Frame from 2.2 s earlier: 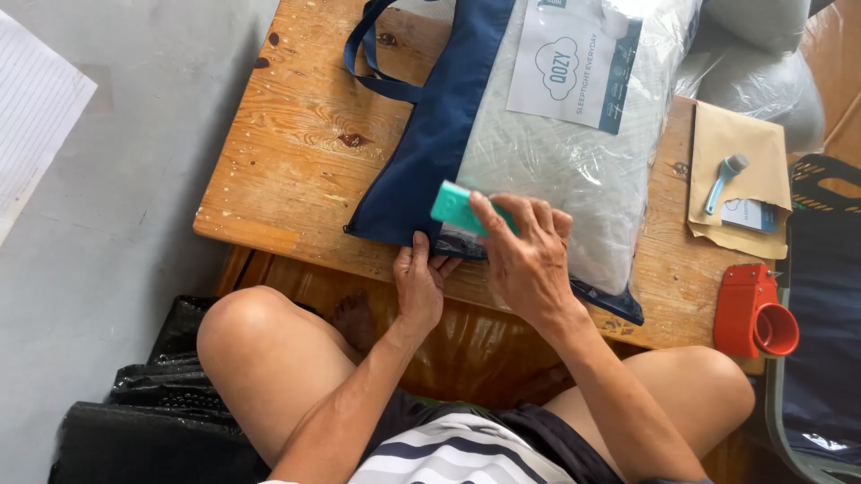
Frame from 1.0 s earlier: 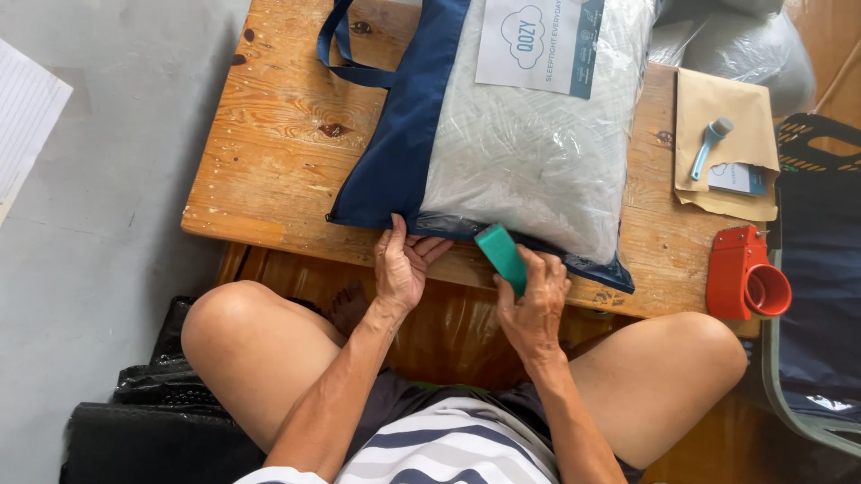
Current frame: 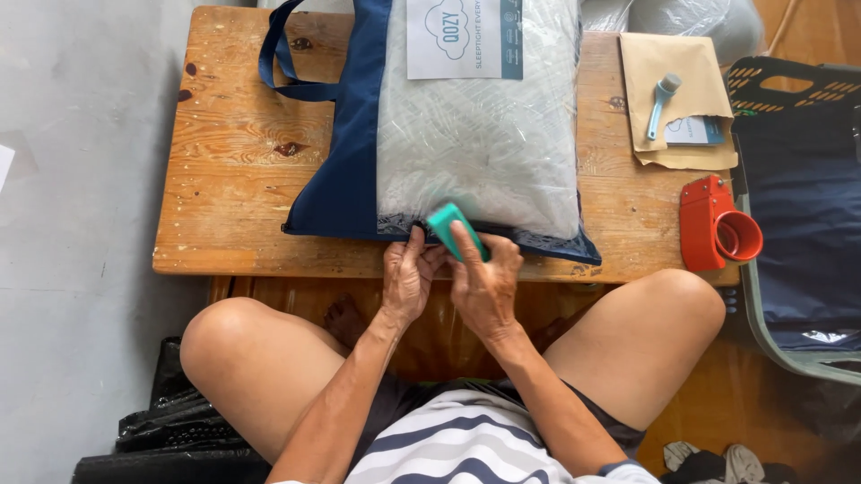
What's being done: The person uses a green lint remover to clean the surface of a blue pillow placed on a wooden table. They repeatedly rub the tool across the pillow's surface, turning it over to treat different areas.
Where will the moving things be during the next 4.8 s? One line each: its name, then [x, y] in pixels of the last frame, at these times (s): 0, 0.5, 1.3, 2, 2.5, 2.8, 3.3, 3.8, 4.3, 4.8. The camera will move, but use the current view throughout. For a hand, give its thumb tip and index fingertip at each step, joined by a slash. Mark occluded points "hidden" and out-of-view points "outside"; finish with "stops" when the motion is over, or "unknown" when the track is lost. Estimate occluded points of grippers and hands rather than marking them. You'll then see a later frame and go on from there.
green lint brush: [457, 234] [478, 227] [568, 202] [377, 206] [578, 248] [570, 178] [389, 209] [459, 183] [499, 182] [557, 186]
left hand: [422, 225]/[435, 234] [456, 238]/[460, 256] [480, 246]/[485, 240] [376, 221]/[385, 223] [368, 222]/[378, 224] [370, 225]/[375, 235] [426, 102]/[427, 62] [486, 142]/[495, 99] stops
right hand: [453, 257]/[456, 227] [467, 250]/[478, 218] [561, 219]/[588, 188] [387, 221]/[353, 206] [588, 266]/[560, 248] [571, 201]/[573, 162] [403, 202]/[390, 196] [487, 188]/[461, 174] [522, 189]/[504, 163] [573, 203]/[565, 172]

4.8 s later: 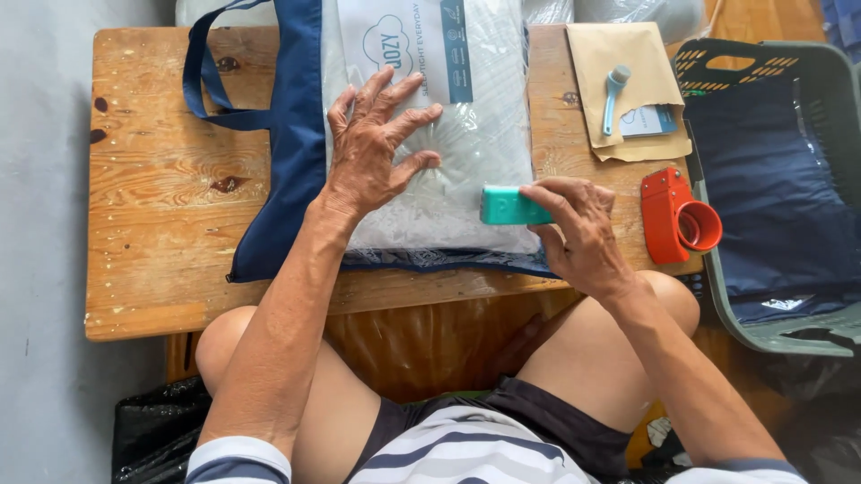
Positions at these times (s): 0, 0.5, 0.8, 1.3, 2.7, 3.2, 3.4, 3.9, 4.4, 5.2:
green lint brush: [517, 206] [543, 256] [580, 211] [594, 181] [529, 132] [531, 132] [581, 114] [539, 133] [554, 123] [474, 240]
pillow in blue carry bag: [404, 110] [402, 106] [403, 100] [422, 79] [336, 143] [361, 128] [409, 104] [407, 105] [402, 108] [403, 123]
left hand: [438, 160]/[438, 112] [434, 156]/[432, 109] [436, 153]/[403, 73] [338, 106]/[281, 72] [161, 178]/[253, 174] [272, 178]/[252, 170] [315, 133]/[298, 140] [292, 107]/[219, 100] [390, 169]/[301, 94] [489, 171]/[484, 109]
right hand: [535, 221]/[524, 191] [558, 270]/[544, 238] [564, 220]/[578, 205] [617, 176]/[585, 174] [515, 151]/[536, 117] [521, 155]/[523, 117] [558, 134]/[574, 101] [540, 141]/[541, 116] [575, 113]/[589, 76] [471, 250]/[466, 231]

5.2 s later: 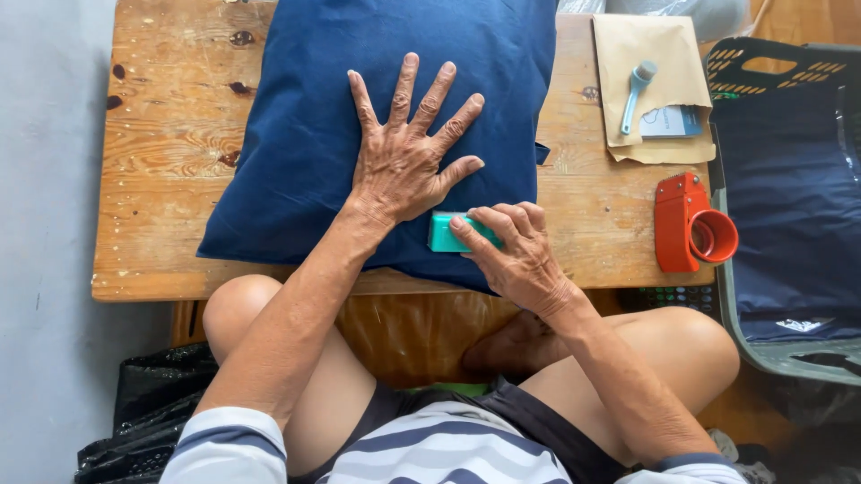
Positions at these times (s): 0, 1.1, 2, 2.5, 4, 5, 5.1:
green lint brush: [464, 233] [467, 299] [506, 280] [459, 43] [468, 112] outside outside
pillow in blue carry bag: [401, 108] [409, 63] [407, 66] [397, 82] [398, 88] [401, 91] [391, 84]
left hand: [485, 163]/[485, 99] [462, 144]/[448, 70] [466, 138]/[451, 78] [381, 69]/[387, 29] [344, 146]/[257, 79] [305, 116]/[281, 85] [284, 111]/[279, 87]
right hand: [462, 243]/[456, 222] [472, 312]/[458, 280] [518, 293]/[497, 256] [462, 69]/[462, 15] [480, 146]/[476, 90] outside outside

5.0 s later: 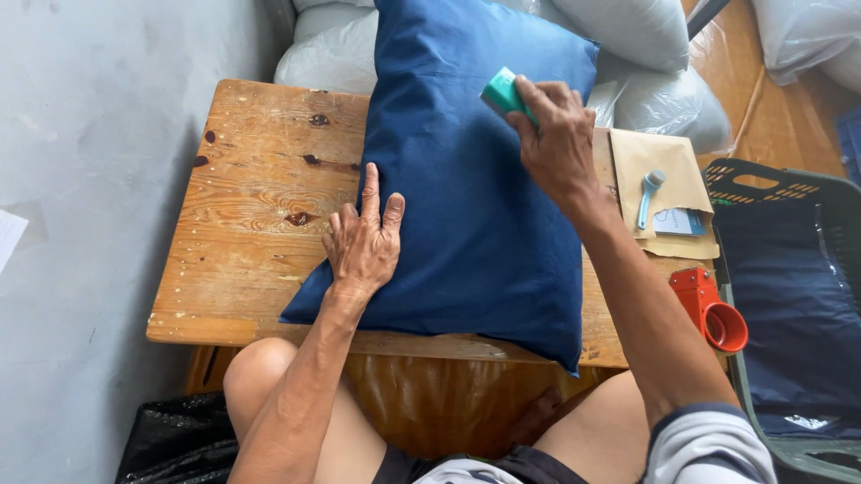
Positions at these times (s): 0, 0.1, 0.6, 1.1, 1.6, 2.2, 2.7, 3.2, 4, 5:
green lint brush: [510, 97] [497, 99] [423, 222] [380, 205] [367, 265] [382, 251] [393, 352] [453, 132] [438, 346] [500, 292]
left hand: [396, 195]/[370, 166] [382, 190]/[369, 167] [338, 163]/[361, 167] [276, 161]/[347, 173] [264, 155]/[305, 162] [281, 155]/[320, 162] [415, 192]/[404, 150] [412, 185]/[408, 151] [436, 205]/[402, 151] [453, 157]/[455, 122]
right hand: [508, 114]/[517, 81] [494, 114]/[504, 82] [431, 243]/[422, 211] [389, 221]/[376, 190] [371, 280]/[359, 252] [382, 270]/[378, 235] [404, 361]/[387, 337] [461, 146]/[450, 113] [472, 361]/[422, 338] [499, 307]/[500, 278]

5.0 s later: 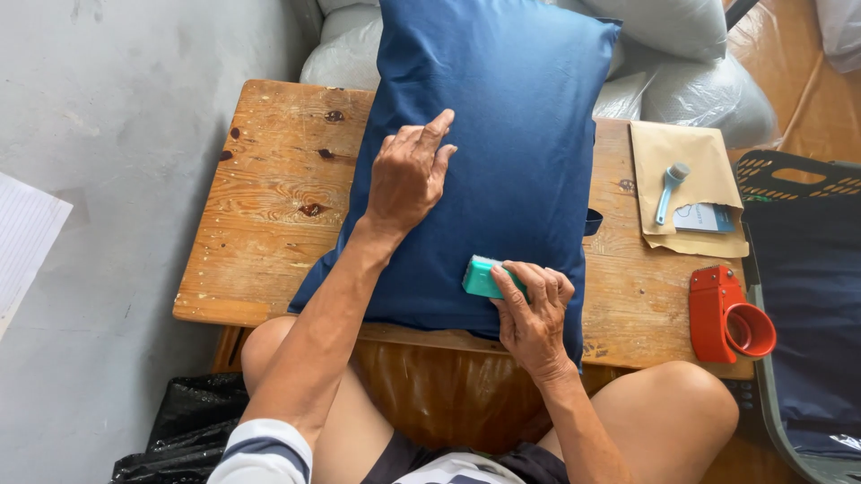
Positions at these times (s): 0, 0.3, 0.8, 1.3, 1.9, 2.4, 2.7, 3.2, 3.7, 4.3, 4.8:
green lint brush: [494, 280] [502, 277] [506, 277] [507, 277] [503, 277] [499, 283] [520, 199] [476, 291] [574, 138] [523, 359] [598, 119]
pillow in blue carry bag: [478, 168] [478, 168] [478, 168] [478, 168] [478, 168] [478, 168] [478, 168] [470, 165] [464, 167] [463, 176] [460, 168]
left hand: [452, 147]/[453, 111] [466, 119]/[473, 68] [491, 122]/[466, 67] [465, 189]/[451, 155] [408, 399]/[441, 362] [484, 413]/[440, 378] [443, 248]/[428, 191] [480, 147]/[506, 117] [523, 199]/[512, 127] [525, 201]/[515, 130] [535, 202]/[509, 123]
right hand: [493, 294]/[494, 265] [505, 293]/[502, 267] [507, 290]/[505, 265] [504, 293]/[507, 263] [506, 293]/[506, 268] [509, 296]/[502, 274] [528, 217]/[531, 178] [496, 303]/[480, 273] [582, 159]/[592, 111] [560, 371]/[514, 351] [596, 138]/[630, 90]

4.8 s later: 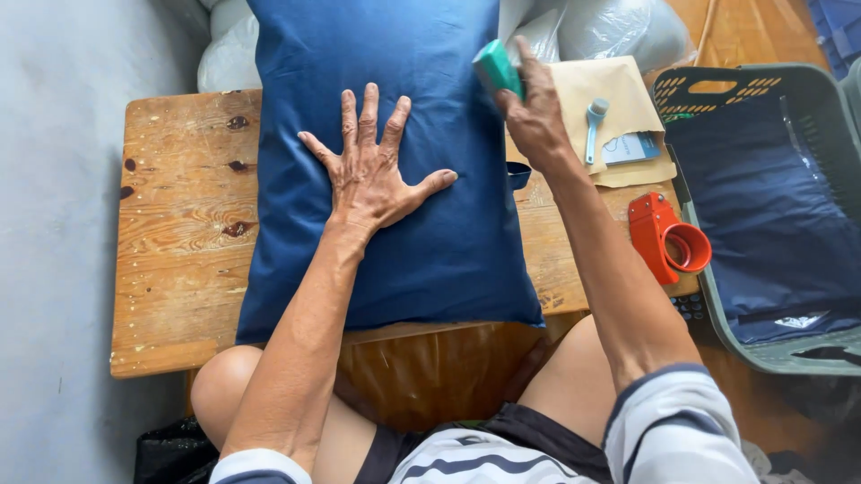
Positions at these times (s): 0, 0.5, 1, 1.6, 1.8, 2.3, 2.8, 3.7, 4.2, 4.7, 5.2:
green lint brush: [499, 73] [509, 290] [447, 258] [471, 343] [435, 302] [318, 336] [273, 206] [283, 100] [280, 169] [316, 72] [314, 75]
pillow in blue carry bag: [383, 151] [382, 159] [389, 157] [393, 160] [394, 145] [422, 152] [418, 142] [425, 137] [421, 138] stops
left hand: [452, 174]/[407, 96] [459, 174]/[416, 94] [463, 167]/[418, 91] [446, 159]/[405, 94] [348, 167]/[276, 131] [272, 218]/[288, 235] [270, 220]/[265, 226] [296, 237]/[286, 235] [238, 183]/[265, 194] [300, 132]/[265, 128] [301, 134]/[253, 132]
right hand: [502, 93]/[524, 36] [527, 303]/[502, 276] [473, 261]/[434, 243] [488, 351]/[458, 324] [447, 318]/[429, 284] [330, 349]/[305, 328] [285, 222]/[267, 198] [303, 123]/[287, 96] [306, 186]/[278, 159] [325, 94]/[312, 50] [321, 97]/[312, 55]

